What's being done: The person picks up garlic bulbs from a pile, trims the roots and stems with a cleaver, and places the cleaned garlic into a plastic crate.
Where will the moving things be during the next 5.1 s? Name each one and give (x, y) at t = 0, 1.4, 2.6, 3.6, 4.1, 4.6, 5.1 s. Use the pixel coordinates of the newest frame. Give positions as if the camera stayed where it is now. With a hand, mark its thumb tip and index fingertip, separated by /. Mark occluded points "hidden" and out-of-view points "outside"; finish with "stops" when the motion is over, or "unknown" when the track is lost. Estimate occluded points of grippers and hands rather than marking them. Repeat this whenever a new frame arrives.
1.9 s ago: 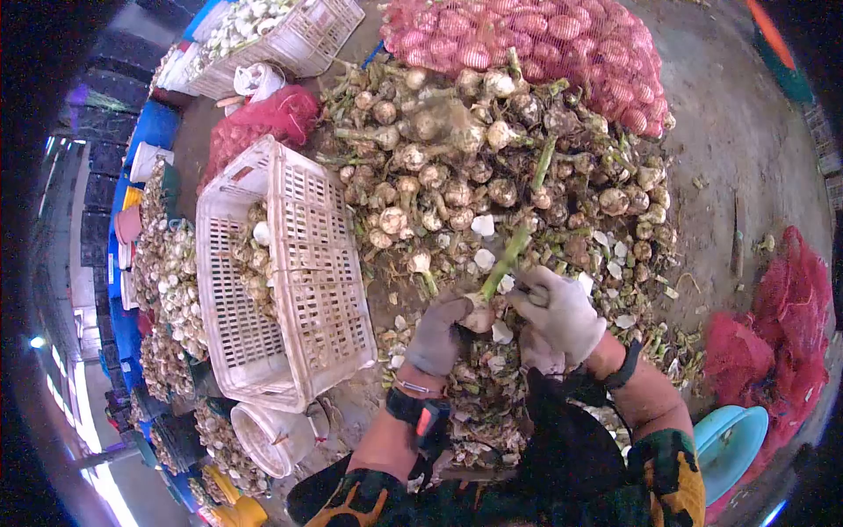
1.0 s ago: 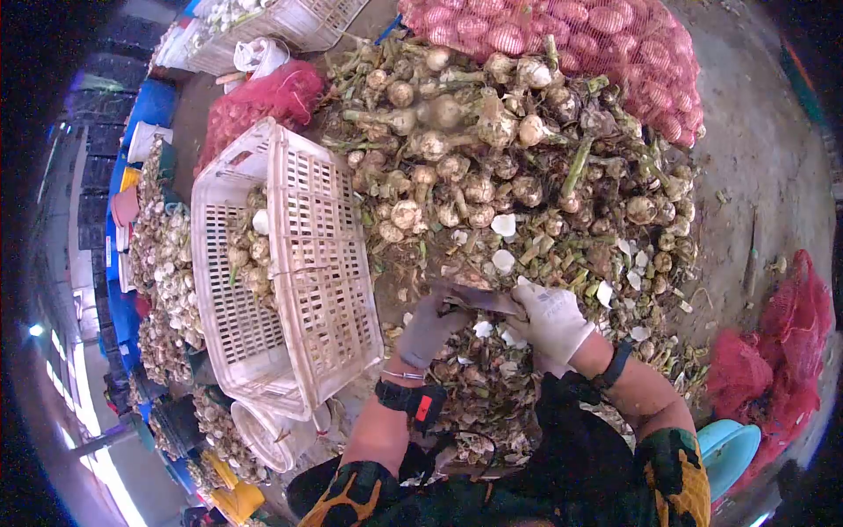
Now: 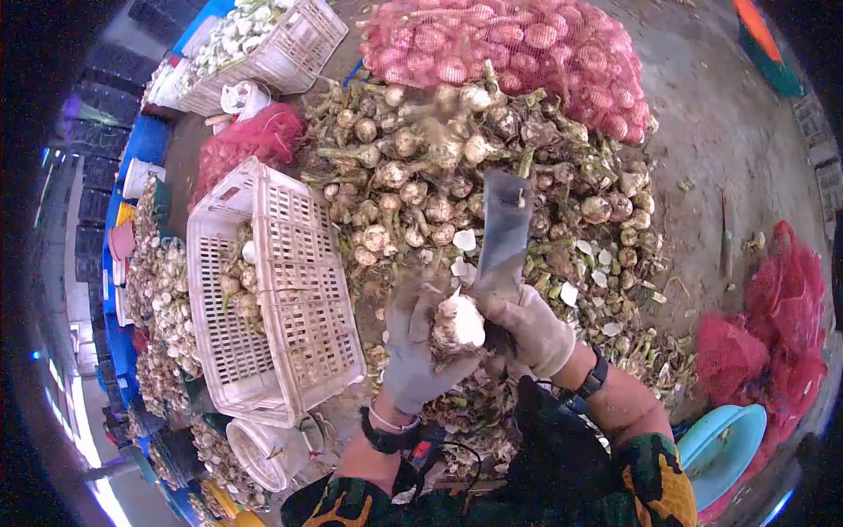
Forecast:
steel cleaver: (504, 235) (484, 231) (489, 278) (486, 236) (465, 331) (449, 340) (526, 231)
garlic bulb: (375, 238) (441, 284) (461, 319) hidden hidden hidden hidden
garlic bulb: hidden hidden hidden (455, 295) (454, 312) (443, 325) (477, 326)
left hand: (470, 355)/(427, 288) (465, 305)/(450, 270) (455, 315)/(462, 298) (461, 312)/(434, 280) (462, 332)/(461, 301) (473, 353)/(462, 324) (484, 354)/(439, 296)
right hand: (483, 301)/(466, 299) (466, 278)/(466, 277) (493, 310)/(505, 293) (467, 283)/(467, 271) (495, 352)/(504, 330) (494, 349)/(490, 323) (490, 304)/(481, 295)

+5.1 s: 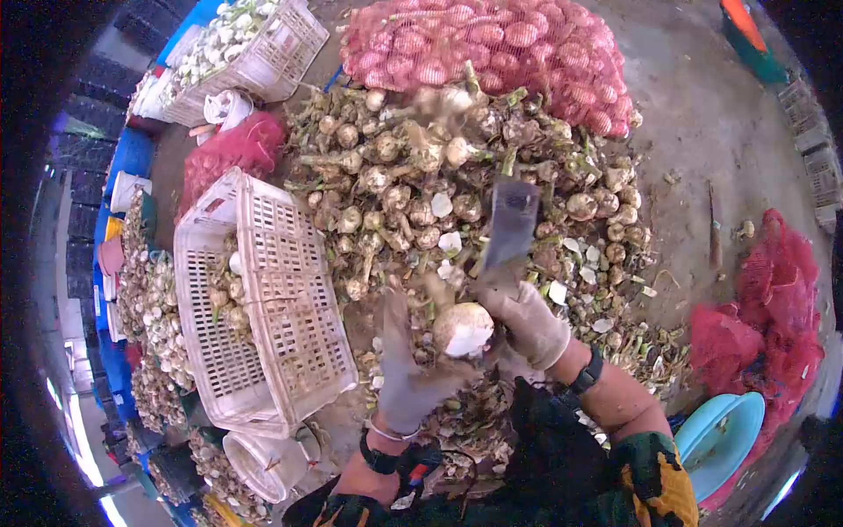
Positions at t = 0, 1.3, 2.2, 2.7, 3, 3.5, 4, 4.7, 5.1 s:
steel cleaver: (510, 232) (597, 160) (458, 279) (433, 342) (423, 352) (428, 357) (487, 248) (504, 245) (491, 242)
garlic bulb: (357, 289) hidden (434, 325) (434, 328) (419, 340) (416, 352) (452, 348) hidden hidden
left hand: (473, 357)/(424, 301) (369, 295)/(347, 275) (445, 344)/(425, 303) (454, 347)/(439, 324) (439, 357)/(423, 335) (423, 384)/(408, 354) (457, 375)/(425, 323) (237, 281)/(207, 270) (384, 260)/(364, 253)
right hand: (476, 307)/(467, 298) (631, 195)/(614, 196) (454, 337)/(457, 321) (482, 355)/(482, 332) (469, 362)/(466, 340) (462, 361)/(464, 342) (468, 325)/(452, 326) (495, 296)/(500, 288) (484, 288)/(491, 285)

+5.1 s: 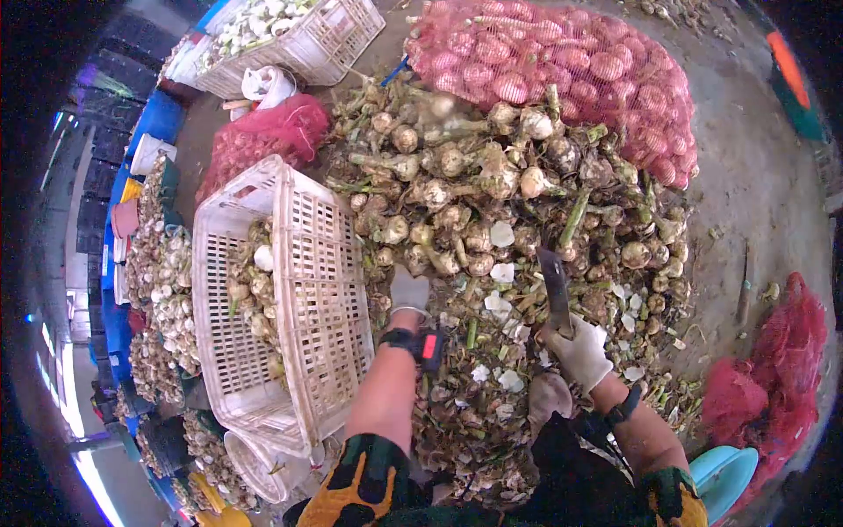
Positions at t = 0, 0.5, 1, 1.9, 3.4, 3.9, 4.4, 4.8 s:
steel cleaver: (555, 287) (483, 362) (513, 333) (564, 281) (511, 343) (563, 316) (580, 275) (596, 257)
garlic bulb: hidden (483, 347) (558, 450) (217, 304) hidden hidden hidden hidden
garlic bulb: hidden hidden hidden hidden (559, 444) (514, 365) hidden hidden
left hand: (428, 279)/(405, 267) (491, 376)/(480, 339) (557, 493)/(571, 413) (348, 300)/(355, 281) (566, 461)/(560, 397) (512, 371)/(513, 348) (303, 272)/(282, 240) (484, 188)/(470, 156)
right hand: (541, 334)/(547, 330) (518, 379)/(527, 358) (524, 377)/(531, 367) (554, 334)/(560, 323) (536, 367)/(541, 348) (546, 369)/(543, 342) (568, 322)/(576, 312) (578, 303)/(581, 296)

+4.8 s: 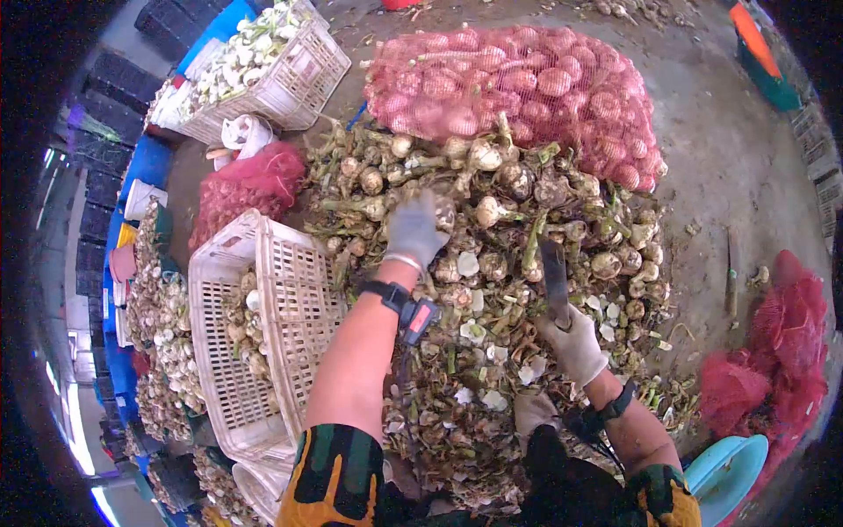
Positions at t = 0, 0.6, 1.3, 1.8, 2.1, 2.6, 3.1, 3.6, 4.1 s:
steel cleaver: (555, 277) (521, 272) (484, 370) (554, 301) (518, 352) (528, 293) (458, 354) (466, 384) (539, 317)
garlic bulb: hidden (458, 247) (466, 364) (486, 372) (453, 392) (231, 317) hidden hidden hidden
garlic bulb: hidden hidden hidden hidden hidden hidden (453, 340) (457, 376) (482, 399)
left hand: (442, 223)/(427, 194) (461, 275)/(447, 253) (484, 412)/(488, 380) (489, 408)/(460, 360) (449, 391)/(460, 373) (432, 280)/(405, 262) (437, 376)/(444, 348) (468, 399)/(460, 378) (476, 420)/(448, 373)
right hand: (539, 323)/(545, 315) (527, 323)/(539, 313) (520, 372)/(527, 362) (514, 366)/(507, 357) (522, 371)/(533, 357) (519, 339)/(527, 328) (491, 369)/(497, 351) (498, 400)/(501, 379) (502, 388)/(493, 377)

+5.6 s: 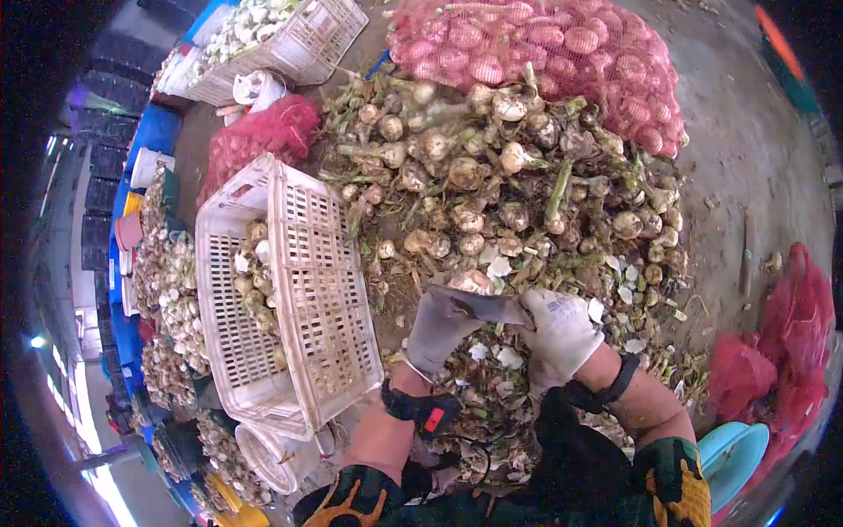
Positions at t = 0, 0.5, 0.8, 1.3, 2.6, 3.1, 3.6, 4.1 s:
steel cleaver: (479, 306) (564, 246) (527, 302) (543, 248) (492, 350) (574, 252) (554, 285) (555, 259)
garlic bulb: (470, 286) (529, 351) (498, 354) hidden hidden hidden hidden hidden
garlic bulb: hidden hidden hidden hidden (495, 325) (521, 347) (478, 333) (241, 310)
left hand: (486, 311)/(482, 290) (520, 362)/(502, 298) (487, 344)/(489, 311) (471, 255)/(450, 240) (508, 364)/(503, 339) (543, 369)/(513, 306) (472, 329)/(492, 316) (375, 283)/(351, 261)
right hand: (518, 325)/(527, 306) (537, 320)/(528, 307) (527, 334)/(538, 312) (535, 295)/(543, 286) (542, 363)/(547, 344) (543, 325)/(531, 319) (537, 328)/(541, 308) (537, 307)/(539, 301)

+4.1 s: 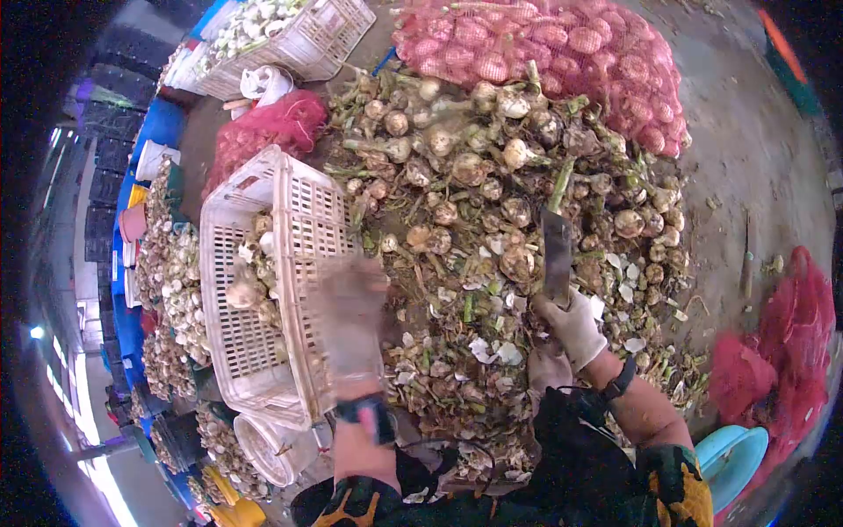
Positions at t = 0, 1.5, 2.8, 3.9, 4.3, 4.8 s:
steel cleaver: (556, 254) (551, 248) (524, 302) (532, 296) (536, 293) (564, 246)
garlic bulb: hidden hidden (501, 315) (530, 419) (501, 351) (239, 275)
left hand: (377, 271)/(353, 249) (503, 359)/(478, 308) (508, 344)/(506, 303) (543, 470)/(552, 394) (494, 348)/(497, 323) (340, 268)/(311, 241)
right hand: (537, 301)/(539, 295) (531, 319)/(514, 315) (551, 328)/(563, 315) (518, 355)/(515, 326) (521, 336)/(522, 318) (549, 294)/(556, 288)

